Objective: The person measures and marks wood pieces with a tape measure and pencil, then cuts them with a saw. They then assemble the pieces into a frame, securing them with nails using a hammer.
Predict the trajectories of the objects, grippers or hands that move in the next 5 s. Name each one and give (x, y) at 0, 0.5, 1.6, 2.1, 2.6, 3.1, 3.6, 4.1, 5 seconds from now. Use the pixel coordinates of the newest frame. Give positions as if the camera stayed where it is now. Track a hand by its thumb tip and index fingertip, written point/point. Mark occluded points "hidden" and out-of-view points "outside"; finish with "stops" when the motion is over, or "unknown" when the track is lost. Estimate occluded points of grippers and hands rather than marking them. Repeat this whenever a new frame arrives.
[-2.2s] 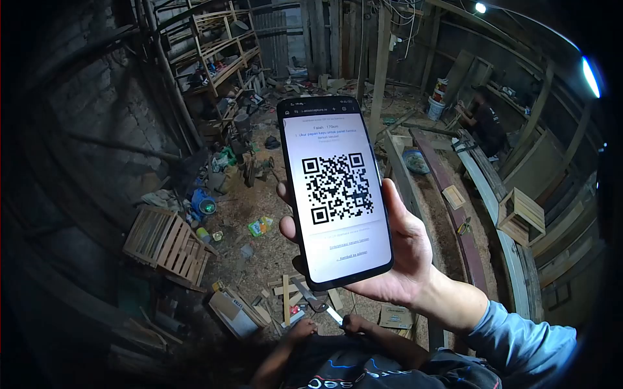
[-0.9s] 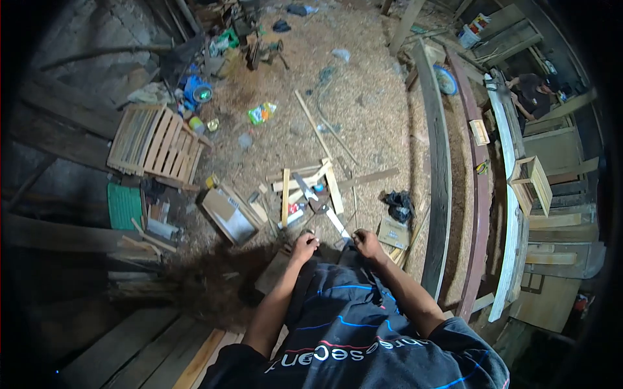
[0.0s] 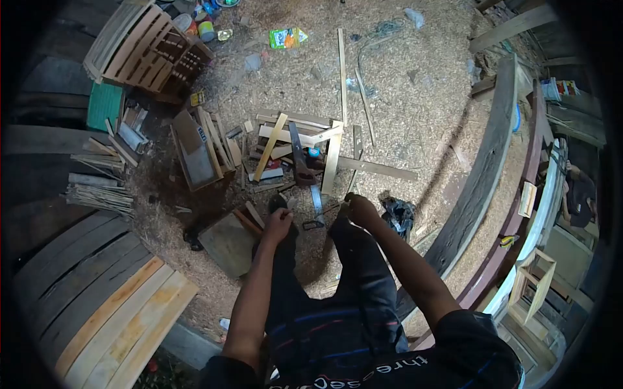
hand saw with brown handle: (299, 158) (299, 158) (316, 146) (382, 147) (378, 159) (364, 150) stops
narrow yellow wood slat: (271, 147) (271, 147) (271, 147) (271, 147) (271, 147) (279, 132) (278, 135) (274, 134) (285, 153)
short pale wood plank: (283, 135) (283, 135) (283, 135) (283, 135) (283, 135) (287, 134) (285, 133) (293, 142) (301, 143)
left hand: (291, 214)/(289, 213) (299, 170)/(297, 166) (311, 132)/(309, 133) (383, 137)/(381, 133) (356, 140)/(355, 138) (279, 138)/(272, 132) (275, 145)/(269, 140) (271, 143)/(268, 137) (295, 144)/(295, 135)
right hand: (342, 207)/(347, 202) (331, 174)/(333, 165) (318, 135)/(321, 138) (387, 139)/(389, 141) (373, 135)/(378, 129) (306, 146)/(306, 137) (305, 145)/(305, 133) (317, 143)/(308, 131) (312, 142)/(307, 130)

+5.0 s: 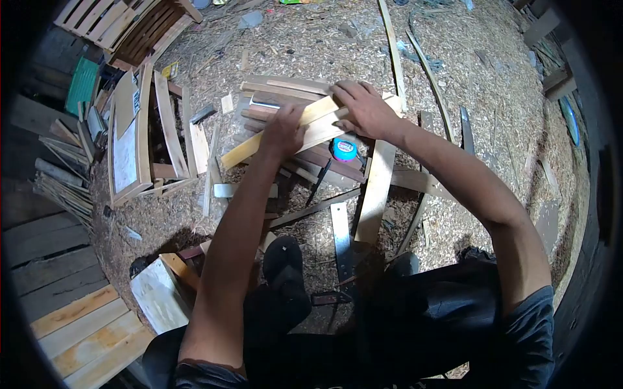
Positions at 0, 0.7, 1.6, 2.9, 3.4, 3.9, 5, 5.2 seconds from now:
narrow yellow wood slat: (275, 133) (435, 116) (439, 122) stops
short pale wood plank: (319, 130) (319, 130) (323, 127) (426, 149) (470, 162) stops
pale wood plank with bark edge: (336, 129) (336, 129) (336, 129) (327, 133) (320, 131) (319, 132) (307, 195) (307, 195)
long grey wood strip: (297, 83) (297, 83) (297, 83) (297, 83) (297, 83) (302, 86) (327, 85) (327, 85)
left hand: (305, 126)/(305, 107) (416, 122)/(423, 104) (323, 135)/(317, 114) (380, 131)/(381, 116) (295, 131)/(286, 114) (290, 139)/(281, 133) (288, 146)/(282, 145) (290, 144)/(282, 135)
right hand: (342, 120)/(333, 89) (470, 150)/(476, 141) (354, 126)/(346, 113) (425, 153)/(426, 119) (322, 117)/(325, 105) (337, 108)/(340, 98) (323, 123)/(333, 106) (329, 131)/(333, 115)

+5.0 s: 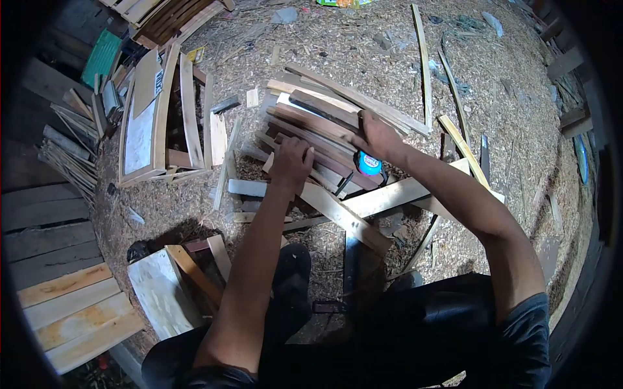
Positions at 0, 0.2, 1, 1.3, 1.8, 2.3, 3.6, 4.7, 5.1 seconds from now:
reddish-brown wood batten: (316, 141) (316, 141) (316, 141) (316, 141) (308, 158) (311, 159) (317, 172) (381, 136) (470, 188)
brown wood batten: hidden hidden hidden hidden hidden hidden (321, 163) (367, 114) (443, 165)
dark brown wood strip: (326, 107) (325, 112) (320, 112) (351, 118) stops
left hand: (312, 151)/(306, 149) (315, 150)/(308, 139) (316, 165)/(307, 145) (314, 163)/(304, 142) (315, 166)/(304, 143) (311, 162)/(304, 144) (303, 144)/(295, 149) (359, 109)/(364, 110) (437, 155)/(434, 154)
right hand: (352, 134)/(363, 118) (356, 141)/(361, 126) (350, 140)/(347, 124) (337, 152)/(338, 143) (335, 157)/(343, 141) (332, 151)/(328, 142) (335, 167)/(343, 160) (358, 128)/(373, 116) (432, 172)/(436, 173)

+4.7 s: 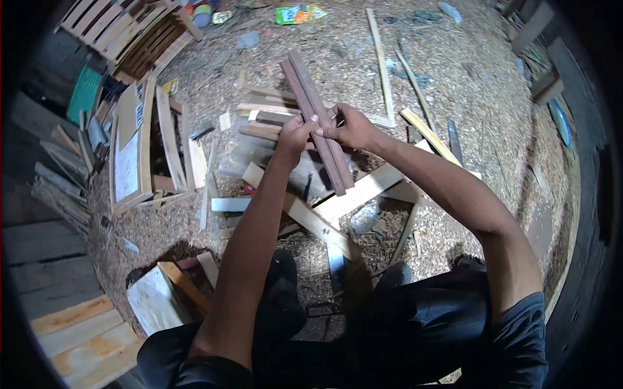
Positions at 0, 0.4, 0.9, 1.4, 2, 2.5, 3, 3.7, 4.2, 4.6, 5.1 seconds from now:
wide pale wood plank: (370, 186) (370, 186) (370, 186) (370, 186) (370, 186) (370, 186) (370, 186) (370, 186) (370, 186) (370, 186) (396, 146)
reddish-brown wood batten: (313, 129) (390, 156) (414, 202) (423, 208) (403, 234) (411, 244) (402, 246) (403, 249) (386, 253) stops
brown wood batten: (322, 119) (401, 152) (425, 203) (433, 212) (413, 238) (427, 249) (431, 258) stops
long grey-brown plank: (404, 193) (404, 193) (404, 193) (404, 193) (404, 193) (404, 193) (404, 193) (404, 193) (404, 193) (404, 193) (449, 195)
left hand: (315, 116)/(322, 116) (398, 145)/(397, 145) (424, 197)/(416, 194) (431, 205)/(427, 205) (413, 229)/(409, 226) (425, 242)/(416, 242) (410, 247)/(398, 242) (381, 274)/(391, 261) (357, 248)/(356, 239) (393, 208)/(407, 192) (393, 178)/(410, 164)
right hand: (317, 133)/(331, 120) (394, 161)/(401, 162) (417, 209)/(419, 206) (422, 218)/(424, 212) (408, 242)/(409, 234) (421, 255)/(425, 245) (422, 264)/(437, 263) (394, 275)/(405, 272) (378, 280)/(386, 276) (411, 236)/(429, 215) (427, 201)/(439, 180)

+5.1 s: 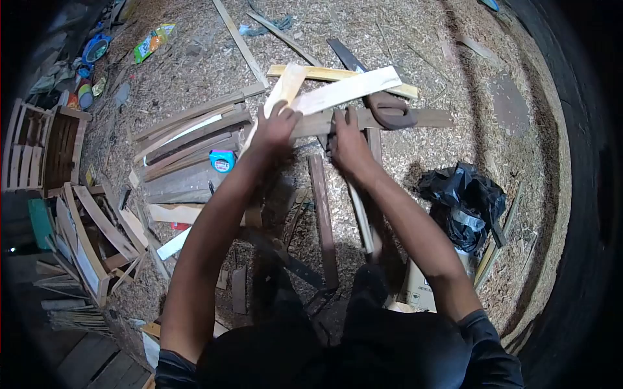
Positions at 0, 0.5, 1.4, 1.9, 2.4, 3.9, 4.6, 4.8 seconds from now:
hand saw with brown handle: (376, 93) (388, 62) (404, 54) stops
narrow yellow wood slat: (336, 75) (317, 36) hidden hidden hidden hidden hidden hidden
short pale wood plank: (346, 90) (345, 41) (351, 42) stops
wide pale wood plank: (275, 105) (276, 40) (274, 68) stops
reddish-brown wood batten: (323, 221) (323, 221) (323, 221) (323, 221) (323, 221) (329, 206) (314, 216) (312, 212)
brown wood batten: (377, 199) (377, 199) (377, 199) (377, 199) (377, 199) (376, 198) (345, 222) (348, 218)
metal try square: (297, 267) (297, 267) (297, 267) (292, 267) (293, 266) (394, 101) stops
long grey-brown plank: (362, 120) (357, 67) (368, 59) stops
thin wooden stick: (296, 251) (296, 251) (296, 251) (296, 251) (292, 261) (398, 101) stops
left hand: (290, 138)/(299, 114) (294, 64)/(302, 45) (292, 252)/(293, 235) (281, 259)/(289, 249) (283, 268)/(293, 255) (328, 189)/(308, 174) (318, 205)/(303, 186) (315, 203)/(306, 187)
right hand: (338, 141)/(340, 111) (337, 76)/(339, 60) (309, 254)/(310, 246) (303, 268)/(305, 262) (300, 277)/(306, 258) (370, 187)/(388, 175) (339, 215)/(354, 207) (343, 212)/(358, 205)

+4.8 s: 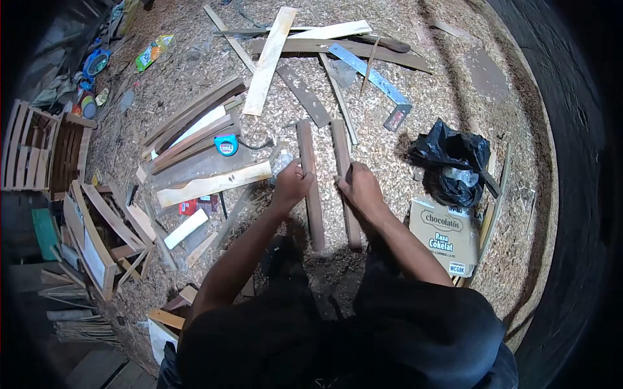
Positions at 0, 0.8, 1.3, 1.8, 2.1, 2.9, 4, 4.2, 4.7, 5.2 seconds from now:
reddish-brown wood batten: (311, 185) (310, 187) (313, 193) (304, 188) (300, 187) (298, 184) stops
brown wood batten: (346, 184) (371, 171) (350, 189) (366, 180) (368, 176) stops
left hand: (313, 174)/(304, 161) (316, 176)/(302, 154) (319, 177)/(305, 158) (310, 175)/(297, 158) (306, 178)/(289, 159) (304, 180)/(291, 157) (304, 186)/(296, 161) (304, 182)/(298, 167) (305, 186)/(297, 165) (306, 186)/(298, 171)
right hand: (340, 178)/(354, 171) (365, 159)/(379, 156) (346, 183)/(360, 177) (361, 171)/(375, 166) (364, 173)/(379, 164) (374, 185)/(382, 173) (369, 190)/(374, 166) stops

